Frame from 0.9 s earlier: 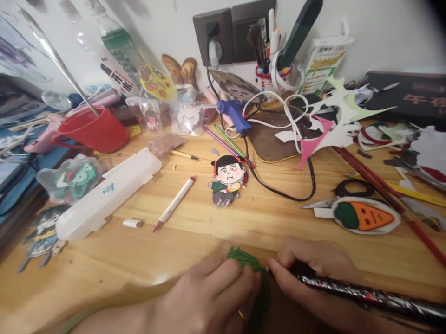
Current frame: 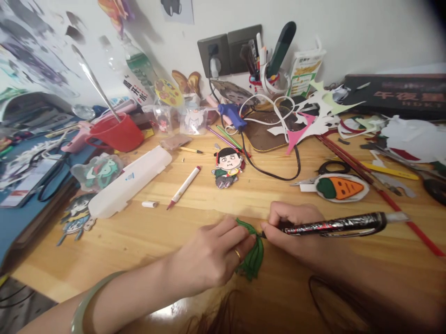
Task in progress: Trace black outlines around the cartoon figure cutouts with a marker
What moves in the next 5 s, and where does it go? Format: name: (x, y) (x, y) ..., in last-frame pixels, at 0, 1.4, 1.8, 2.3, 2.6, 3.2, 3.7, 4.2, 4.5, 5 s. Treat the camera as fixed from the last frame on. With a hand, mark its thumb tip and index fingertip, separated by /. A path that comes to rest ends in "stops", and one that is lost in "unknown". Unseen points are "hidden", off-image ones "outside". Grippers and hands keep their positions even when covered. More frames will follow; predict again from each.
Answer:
black patterned marker: (331, 227) (349, 210) (348, 212) (349, 214) (351, 215) (342, 213) (323, 213) (318, 214) (317, 215) (313, 215)
green-haired cartoon figure cutout: (252, 253) (250, 253) (248, 254) (249, 255) (249, 255) (250, 241) (243, 228) stops
left hand: (252, 247)/(254, 241) (243, 241)/(251, 242) (245, 239)/(261, 232) (248, 242)/(261, 236) (245, 239)/(263, 230) (245, 247)/(244, 235) (248, 261)/(253, 241) (249, 265)/(254, 239) (248, 265)/(254, 241) (247, 265)/(253, 243)
right hand: (268, 224)/(280, 236) (277, 208)/(293, 224) (276, 210)/(291, 226) (274, 209)/(291, 225) (275, 210)/(289, 226) (273, 209)/(285, 215) (258, 210)/(270, 220) (258, 212)/(271, 221) stops

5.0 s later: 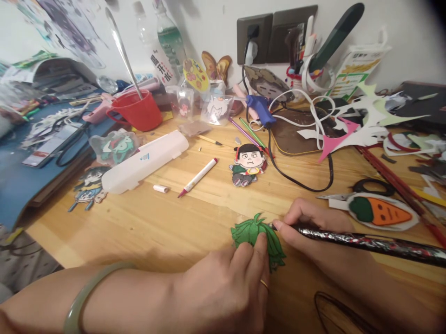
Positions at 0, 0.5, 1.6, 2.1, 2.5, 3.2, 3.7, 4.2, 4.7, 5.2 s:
black patterned marker: (352, 239) (354, 240) (375, 238) stops
green-haired cartoon figure cutout: (256, 236) (256, 235) (265, 228) stops
left hand: (261, 277)/(268, 253) (262, 278)/(267, 254) (256, 249)/(258, 245) (256, 246)/(261, 244) (253, 247)/(261, 242) (253, 248)/(261, 243) stops
right hand: (279, 223)/(293, 236) (280, 222)/(295, 235) (291, 219)/(312, 235) (291, 218)/(310, 235) (290, 217)/(310, 234) (292, 222)/(314, 239) (292, 226)/(310, 240) (292, 228)/(309, 242) (290, 228)/(308, 243) (291, 218)/(312, 236)

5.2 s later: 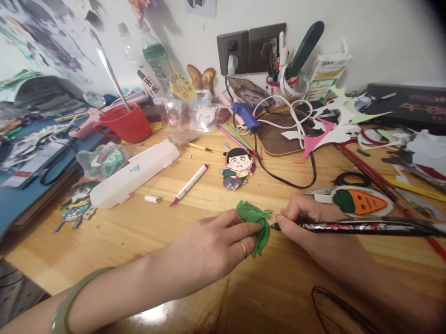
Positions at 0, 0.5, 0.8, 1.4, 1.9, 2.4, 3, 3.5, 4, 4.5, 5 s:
black patterned marker: (352, 228) (356, 226) (365, 216) (353, 223) (352, 223) (352, 225) (354, 225) stops
green-haired cartoon figure cutout: (257, 225) (257, 225) (257, 226) (262, 236) stops
left hand: (248, 250)/(258, 243) (248, 252)/(257, 245) (248, 251)/(258, 248) (257, 243)/(267, 232) (257, 243)/(267, 232) (260, 245)/(265, 233) stops
right hand: (280, 216)/(301, 231) (279, 213)/(300, 227) (285, 206)/(305, 223) (277, 211)/(293, 222) (281, 212)/(296, 225) (283, 213)/(298, 226) (285, 216)/(300, 228) (285, 217)/(301, 229) (285, 218)/(301, 231) stops

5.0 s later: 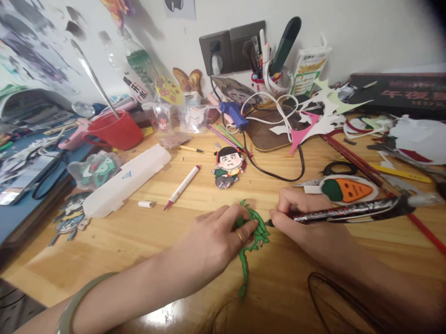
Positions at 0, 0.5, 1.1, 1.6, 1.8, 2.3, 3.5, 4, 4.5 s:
black patterned marker: (341, 211) (343, 211) (342, 209) (341, 209) (343, 210) (339, 208) (373, 209) (369, 199) (316, 187)
green-haired cartoon figure cutout: (256, 231) (256, 231) (257, 231) (256, 231) (256, 232) (257, 232) (250, 234) stops
left hand: (253, 239)/(259, 226) (252, 237)/(259, 226) (252, 238)/(258, 227) (253, 238)/(258, 227) (252, 238)/(259, 226) (253, 240)/(259, 226) (232, 230)/(240, 232) (225, 214)/(236, 216) (233, 212)/(246, 213)
right hand: (276, 212)/(291, 225) (275, 213)/(291, 223) (279, 217)/(295, 227) (279, 217)/(295, 227) (279, 217)/(294, 227) (280, 218)/(296, 227) (291, 188)/(306, 201) (281, 197)/(299, 200) (261, 193)/(274, 198)

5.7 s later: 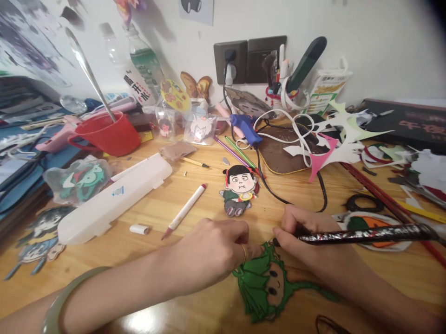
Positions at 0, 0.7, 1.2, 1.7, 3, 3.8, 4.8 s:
left hand: (249, 254)/(256, 253) (248, 253)/(260, 252) (244, 253)/(261, 251) (247, 252)/(264, 251) stops

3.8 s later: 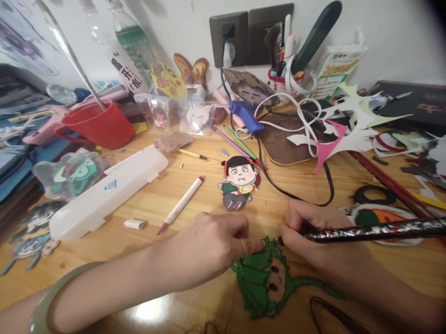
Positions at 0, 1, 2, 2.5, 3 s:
black patterned marker: (361, 233) (366, 230) (379, 226) (360, 239) outside
green-haired cartoon figure cutout: (265, 277) (265, 277) (271, 290) stops
right hand: (286, 228)/(305, 240) (287, 227)/(307, 238) (289, 211)/(312, 224) (295, 219)/(285, 211) (329, 313)/(318, 311)

